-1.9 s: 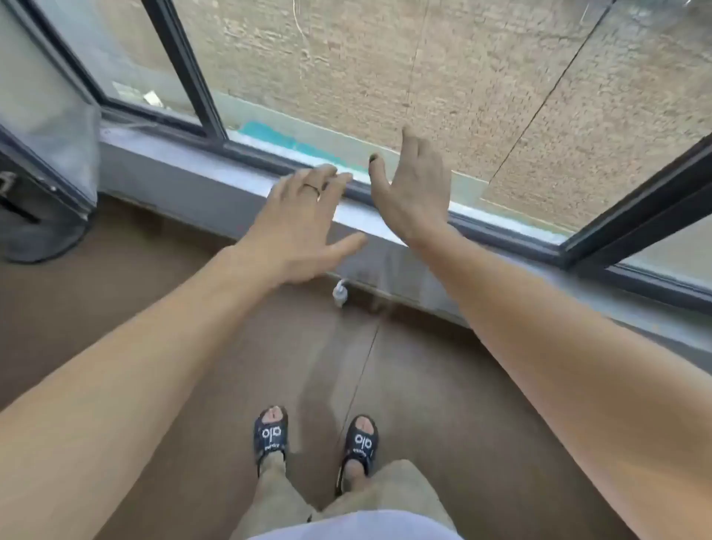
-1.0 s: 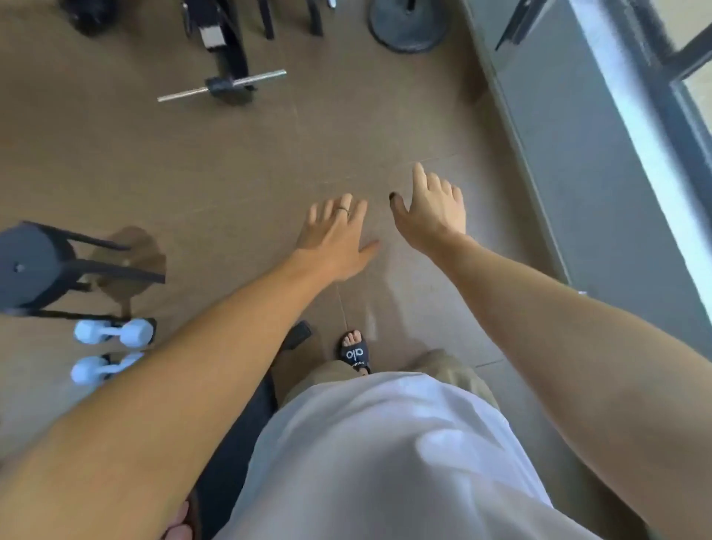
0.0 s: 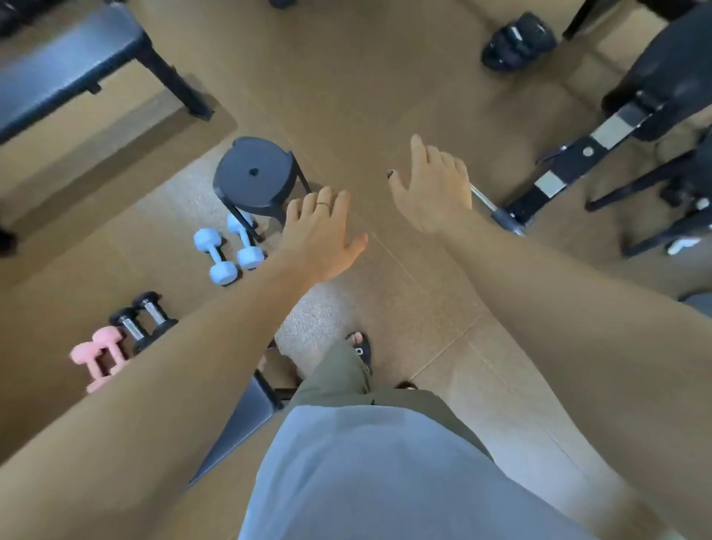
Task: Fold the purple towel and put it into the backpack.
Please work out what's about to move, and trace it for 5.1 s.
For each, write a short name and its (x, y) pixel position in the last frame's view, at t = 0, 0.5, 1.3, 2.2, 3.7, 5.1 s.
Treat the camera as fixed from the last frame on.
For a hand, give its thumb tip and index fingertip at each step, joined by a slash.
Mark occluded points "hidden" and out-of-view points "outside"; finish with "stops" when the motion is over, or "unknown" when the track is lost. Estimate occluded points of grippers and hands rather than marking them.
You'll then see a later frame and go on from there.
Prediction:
left hand: (365, 234)/(342, 193) (298, 45)/(275, 19) outside outside outside outside
right hand: (397, 170)/(421, 139) outside outside outside outside outside

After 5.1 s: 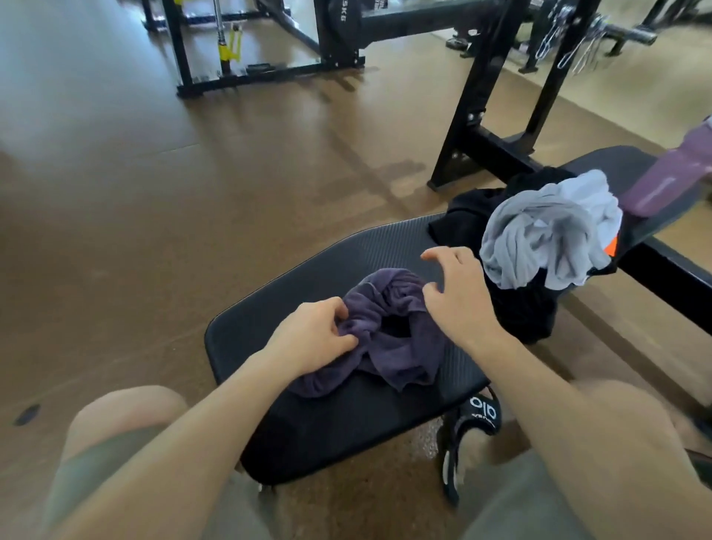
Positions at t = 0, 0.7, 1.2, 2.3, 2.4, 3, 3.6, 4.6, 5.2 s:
purple towel: (384, 332) (352, 306) (373, 281) (378, 282) (378, 280) (388, 302) (393, 272) (379, 294) (375, 291)
left hand: (355, 335)/(345, 315) (336, 240)/(328, 247) (278, 229)/(273, 221) (352, 237)/(337, 246) (345, 229)/(333, 241) (398, 285)/(378, 277) (335, 265)/(323, 272) (287, 233)/(252, 240) (252, 221)/(221, 218)
right hand: (436, 288)/(426, 262) (420, 256)/(410, 246) (431, 251)/(429, 251) (408, 253)/(420, 266) (402, 251)/(419, 275) (401, 231)/(387, 236) (487, 198)/(479, 191) (534, 220)/(519, 209) (522, 206)/(511, 206)

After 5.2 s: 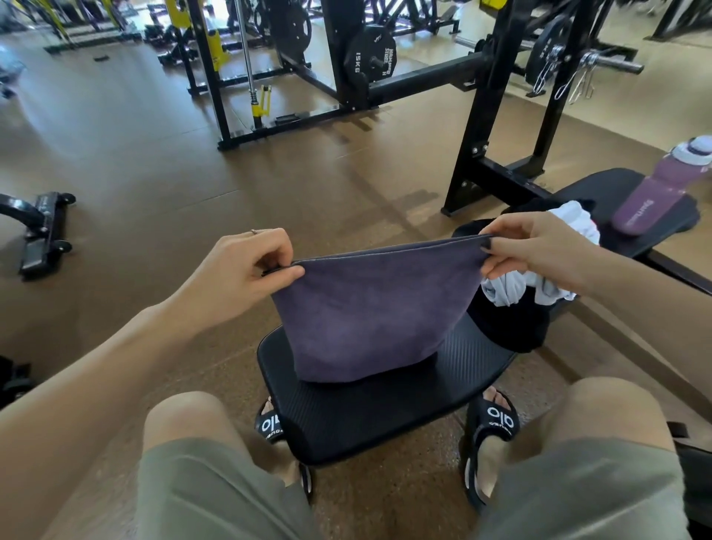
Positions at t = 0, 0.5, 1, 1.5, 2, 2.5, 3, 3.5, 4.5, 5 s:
purple towel: (378, 312) (380, 317) (379, 364) (368, 343) (376, 333) (390, 310) (383, 289) (383, 285) (374, 281) (357, 230)
left hand: (296, 270)/(278, 270) (342, 267)/(330, 263) (371, 291)/(361, 277) (369, 280)/(369, 273) (351, 295)/(352, 298) (308, 303)/(317, 296) (285, 262)/(296, 259) (270, 258)/(285, 252) (259, 256)/(263, 247) (247, 222)/(252, 214)
right hand: (486, 245)/(478, 245) (471, 254)/(438, 218) (387, 281)/(381, 276) (386, 254)/(388, 257) (402, 235)/(400, 242) (463, 204)/(460, 214) (477, 205)/(475, 213) (482, 207)/(480, 216) (481, 218)/(479, 221) (457, 191)/(452, 185)

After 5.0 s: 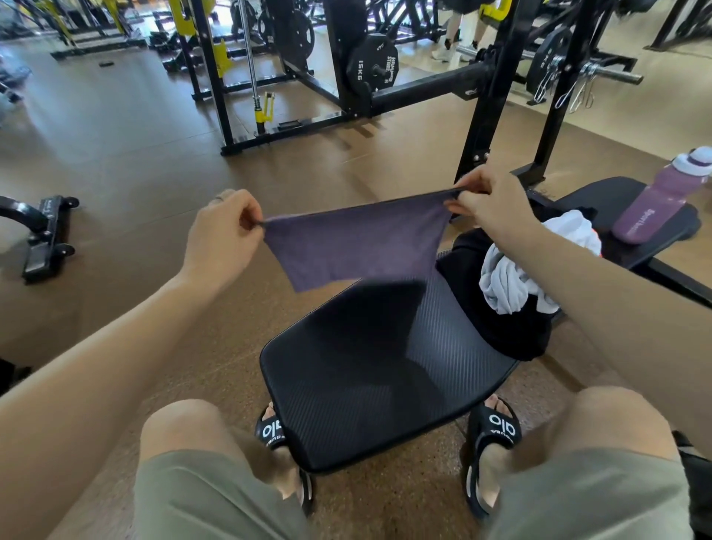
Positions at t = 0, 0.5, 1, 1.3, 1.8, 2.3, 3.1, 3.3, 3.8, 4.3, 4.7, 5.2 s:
purple towel: (362, 239) (377, 344) (384, 352) (389, 348) (387, 347) (385, 349) (375, 355) (384, 351) (405, 339) (407, 342) stops
left hand: (252, 230)/(257, 223) (303, 421)/(307, 418) (328, 440)/(332, 437) (344, 450)/(339, 446) (304, 340)/(289, 317) (294, 323)/(298, 319) (269, 338)/(281, 332) (286, 316)/(291, 315) (366, 273)/(370, 274) (377, 271)/(377, 275) stops
right hand: (461, 202)/(455, 195) (482, 389)/(478, 390) (509, 409)/(489, 383) (404, 450)/(372, 397) (332, 474)/(332, 444) (346, 468)/(338, 463) (368, 467)/(367, 466) (405, 423)/(418, 431) (484, 366)/(470, 364) (481, 352)/(473, 356) (478, 353)/(480, 360) (480, 353)/(483, 353)

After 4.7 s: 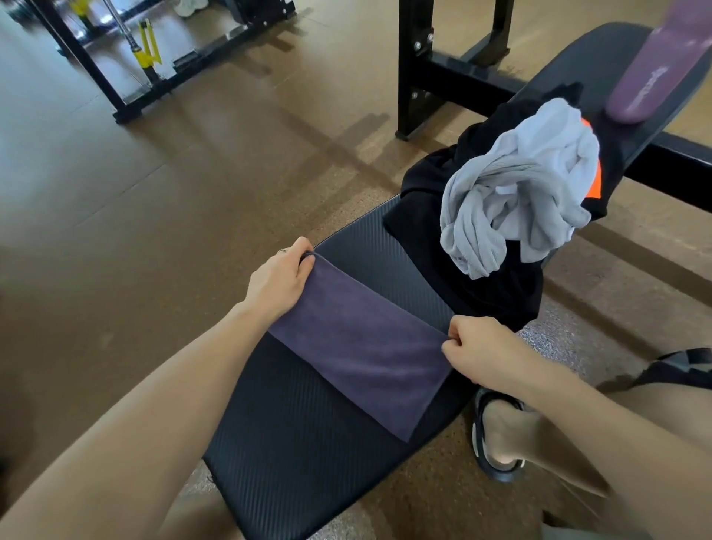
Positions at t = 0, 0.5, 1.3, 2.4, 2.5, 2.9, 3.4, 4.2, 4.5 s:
purple towel: (364, 346) (368, 346) (349, 335) (362, 371) (365, 375) (353, 379) (350, 370) (348, 361) (345, 360)
left hand: (307, 254)/(310, 258) (311, 255)/(313, 260) (362, 364)/(351, 316) (359, 486)/(371, 463) (356, 488)/(363, 469) (350, 491)/(343, 448) (317, 408)/(321, 433) (344, 420)/(344, 401) (342, 436)/(339, 403)
right hand: (453, 342)/(458, 349) (455, 342)/(460, 340) (402, 365)/(397, 321) (468, 465)/(412, 398) (470, 469)/(414, 414) (419, 419)/(405, 413) (407, 385)/(423, 408) (401, 414)/(396, 395) (406, 407)/(395, 386)

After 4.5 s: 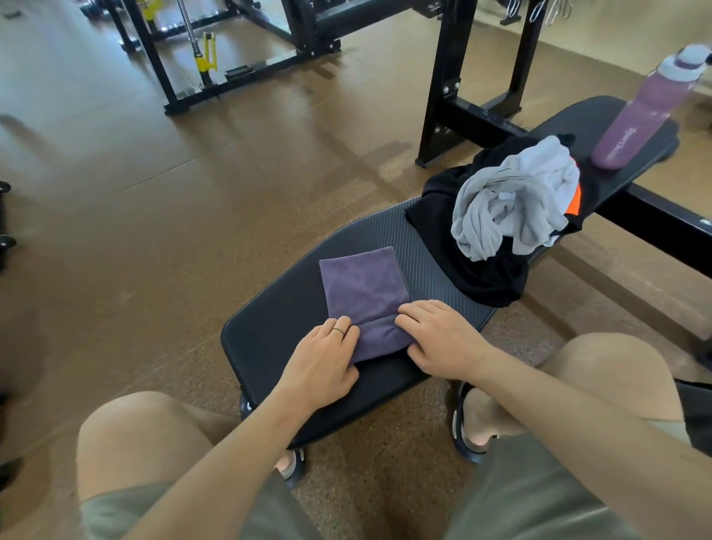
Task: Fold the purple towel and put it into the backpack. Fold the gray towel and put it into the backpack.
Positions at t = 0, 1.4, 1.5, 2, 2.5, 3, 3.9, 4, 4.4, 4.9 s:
purple towel: (367, 303) (365, 315) (375, 333) (379, 355) (476, 315) outside (676, 479) (661, 490) hidden hidden
gray and black backpack: (695, 418) (695, 418) (695, 418) (695, 418) (695, 418) (695, 418) outside outside outside outside
left hand: (356, 361)/(356, 339) (360, 351)/(359, 336) (359, 352)/(354, 347) (366, 360)/(355, 350) (467, 337)/(484, 332) outside (635, 531)/(623, 509) (627, 515)/(610, 499) outside/(705, 511) (584, 284)/(584, 278)
right hand: (411, 342)/(403, 330) (405, 347)/(395, 335) (406, 343)/(400, 335) (398, 323)/(404, 304) (467, 304)/(466, 307) outside (699, 524)/(697, 496) outside/(684, 518) (683, 514)/(686, 486) (659, 346)/(652, 333)

